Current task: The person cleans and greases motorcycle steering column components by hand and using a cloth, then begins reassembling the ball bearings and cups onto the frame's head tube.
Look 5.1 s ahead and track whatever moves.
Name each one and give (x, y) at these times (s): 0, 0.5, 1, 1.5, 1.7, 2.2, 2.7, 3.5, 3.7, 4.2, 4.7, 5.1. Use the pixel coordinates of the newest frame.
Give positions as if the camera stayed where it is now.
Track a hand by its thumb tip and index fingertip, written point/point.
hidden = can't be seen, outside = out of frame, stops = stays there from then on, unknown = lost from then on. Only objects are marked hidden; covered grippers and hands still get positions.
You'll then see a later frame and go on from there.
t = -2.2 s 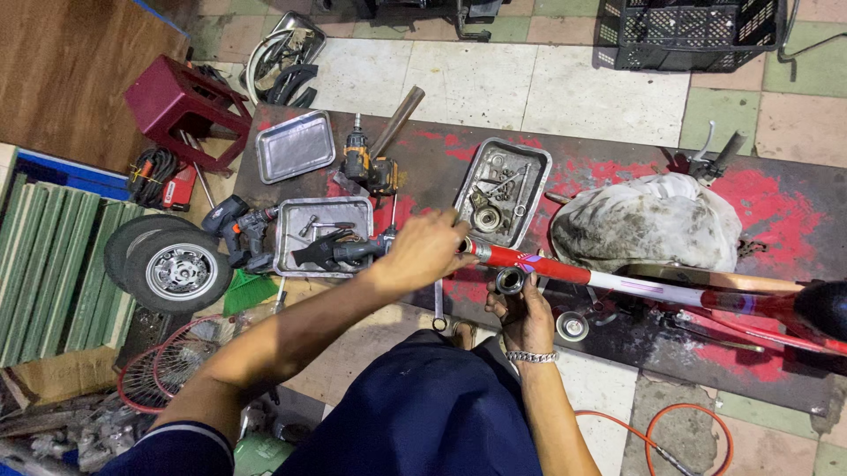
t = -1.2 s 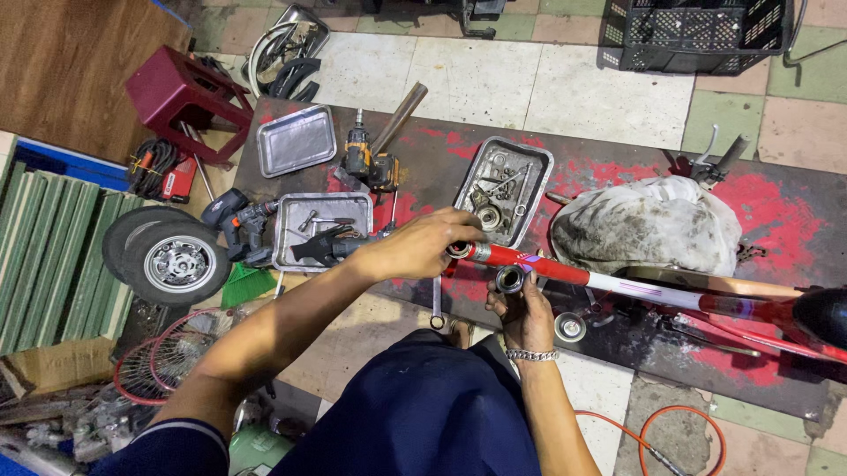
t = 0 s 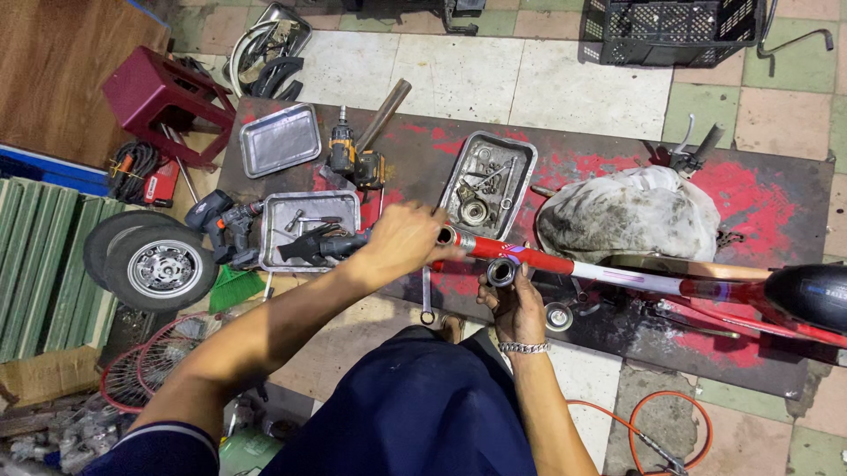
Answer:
round steel bearing cup: (500, 272) (502, 273) (504, 273) (508, 273) (508, 274) (531, 275) (553, 274) (446, 284) (432, 278) (463, 240) stops
silver steering lock nut: (445, 235) (446, 239) (445, 234) (428, 246) (433, 260) hidden hidden hidden hidden hidden hidden hidden
left hand: (454, 256)/(435, 223) (445, 250)/(448, 222) (456, 252)/(441, 218) (420, 222)/(433, 243) (424, 235)/(440, 266) (463, 296)/(464, 298) (482, 262)/(478, 256) (419, 272)/(454, 268) (417, 275)/(435, 257) (459, 261)/(467, 226) (470, 257)/(463, 234) (461, 261)/(470, 233)
right hand: (527, 268)/(495, 266) (528, 267)/(495, 266) (529, 267)/(496, 264) (535, 267)/(506, 265) (536, 268)/(507, 265) (560, 272)/(524, 268) (586, 273)/(542, 264) (434, 305)/(462, 272) (434, 310)/(456, 267) (445, 281)/(467, 268) stops

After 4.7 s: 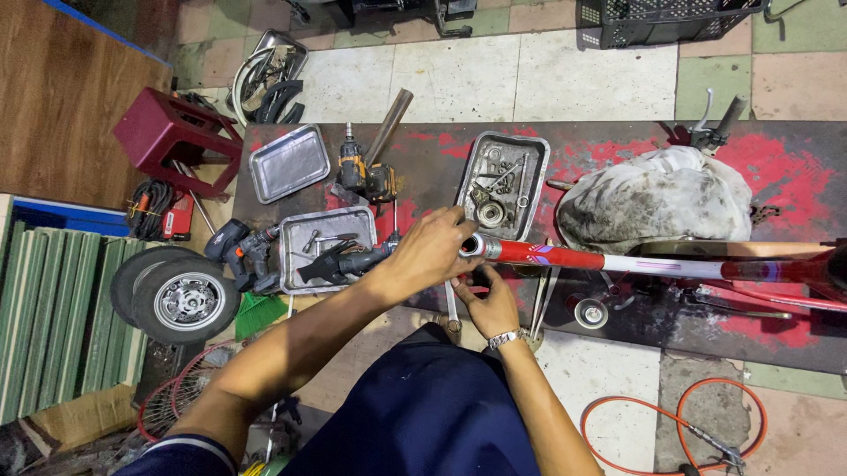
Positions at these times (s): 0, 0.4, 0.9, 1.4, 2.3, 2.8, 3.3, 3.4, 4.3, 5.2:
round steel bearing cup: (470, 246) (473, 245) (463, 250) (439, 244) (440, 251) (440, 252) (441, 254) (441, 254) (438, 251) (435, 252)
left hand: (480, 259)/(471, 236) (471, 264)/(477, 234) (440, 260)/(487, 236) (449, 275)/(453, 237) stops
right hand: (453, 283)/(468, 273) (455, 284)/(468, 272) (459, 282)/(476, 264) (440, 260)/(433, 224) (422, 269)/(459, 230) (443, 268)/(438, 237) (442, 272)/(442, 239) (441, 273)/(444, 239) (431, 268)/(446, 240) (434, 272)/(434, 236)

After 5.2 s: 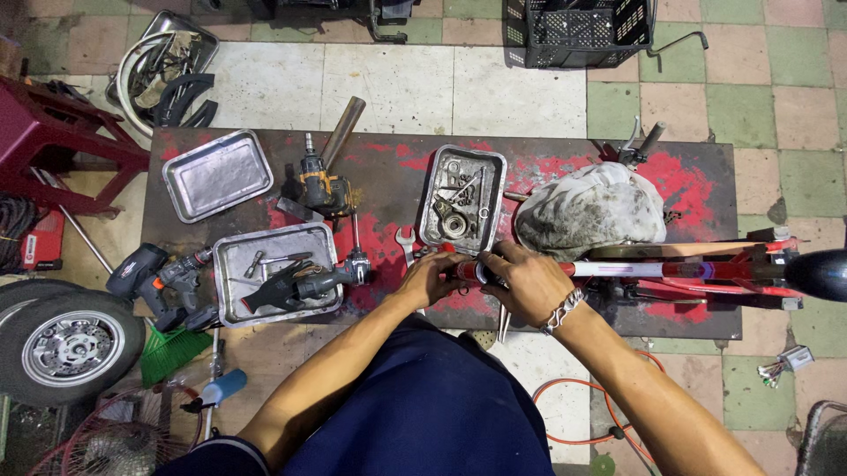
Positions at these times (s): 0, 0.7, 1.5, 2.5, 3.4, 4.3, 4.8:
right hand: (488, 292)/(483, 255) (493, 291)/(480, 258) (473, 281)/(507, 262) (475, 281)/(502, 261) (474, 287)/(504, 261) (480, 287)/(501, 259) (482, 291)/(486, 252)

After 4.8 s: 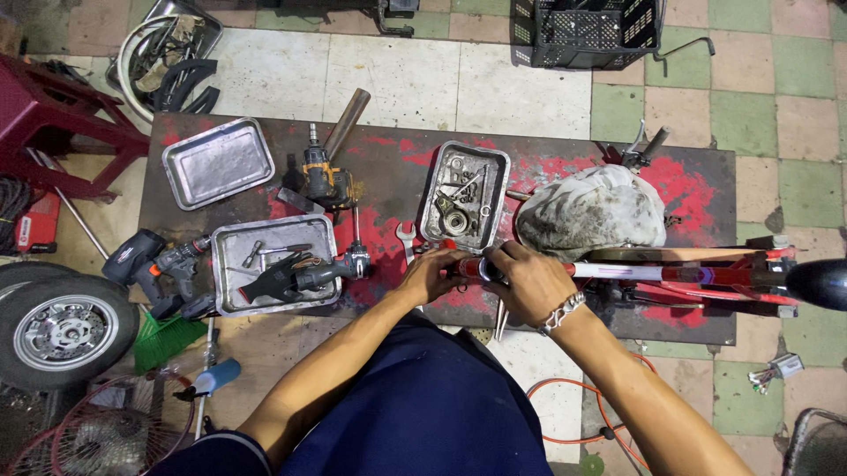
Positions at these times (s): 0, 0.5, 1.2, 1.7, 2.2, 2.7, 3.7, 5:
right hand: (485, 290)/(490, 250) (493, 287)/(491, 253) (505, 281)/(485, 258) (478, 282)/(510, 261) (493, 292)/(492, 255) (502, 292)/(482, 258) (494, 294)/(493, 255) (499, 288)/(482, 258)

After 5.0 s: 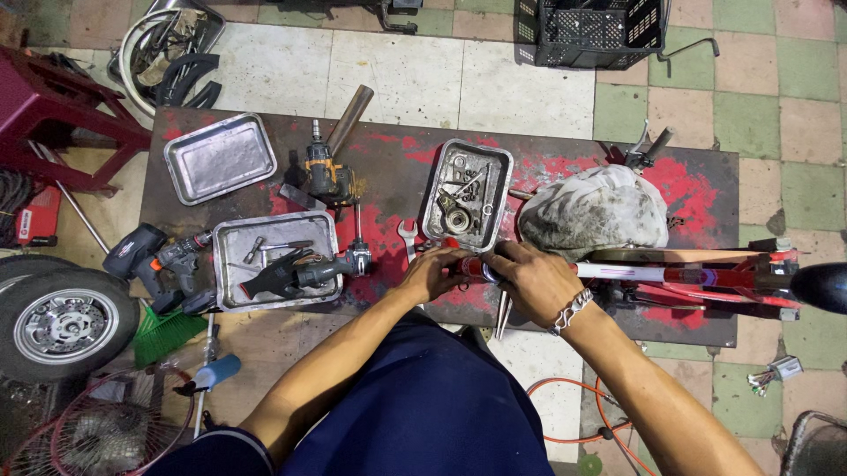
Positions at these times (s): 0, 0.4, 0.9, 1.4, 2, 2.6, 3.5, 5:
round steel bearing cup: (492, 268) (492, 268) (491, 268) (490, 269) (490, 267) (492, 267) (513, 270) (507, 285)
left hand: (467, 281)/(470, 251) (467, 282)/(470, 251) (467, 283)/(472, 252) (466, 282)/(470, 252) (464, 281)/(469, 250) (463, 280)/(468, 250) (506, 292)/(514, 256) (494, 296)/(527, 283)
right hand: (502, 285)/(485, 254) (506, 282)/(480, 257) (506, 278)/(476, 258) (511, 278)/(482, 255) (517, 280)/(476, 258) (496, 289)/(493, 251) (453, 292)/(462, 284) (435, 252)/(445, 236)

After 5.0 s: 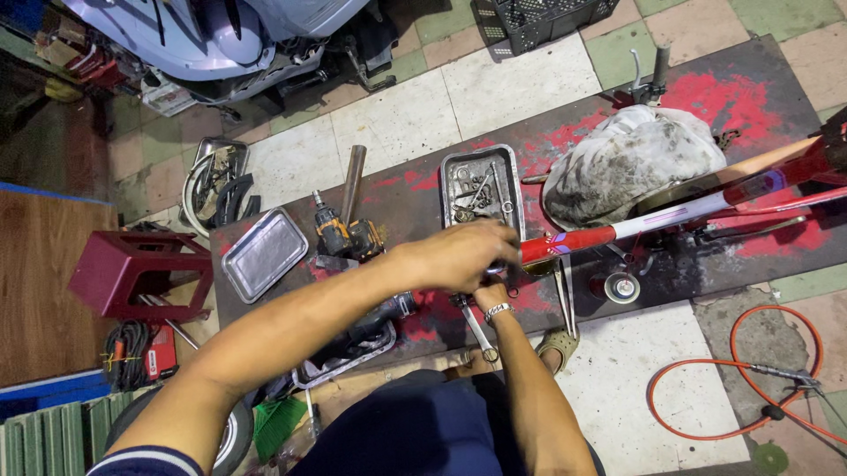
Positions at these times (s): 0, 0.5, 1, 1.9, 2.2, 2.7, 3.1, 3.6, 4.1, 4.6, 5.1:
left hand: (487, 282)/(516, 256) (486, 285)/(510, 248) (498, 288)/(509, 249) (494, 291)/(507, 255) (493, 281)/(502, 270) (491, 279)/(510, 263) (491, 296)/(522, 268) (488, 285)/(512, 270) (492, 277)/(499, 265) (505, 280)/(500, 273) (494, 331)/(505, 306)

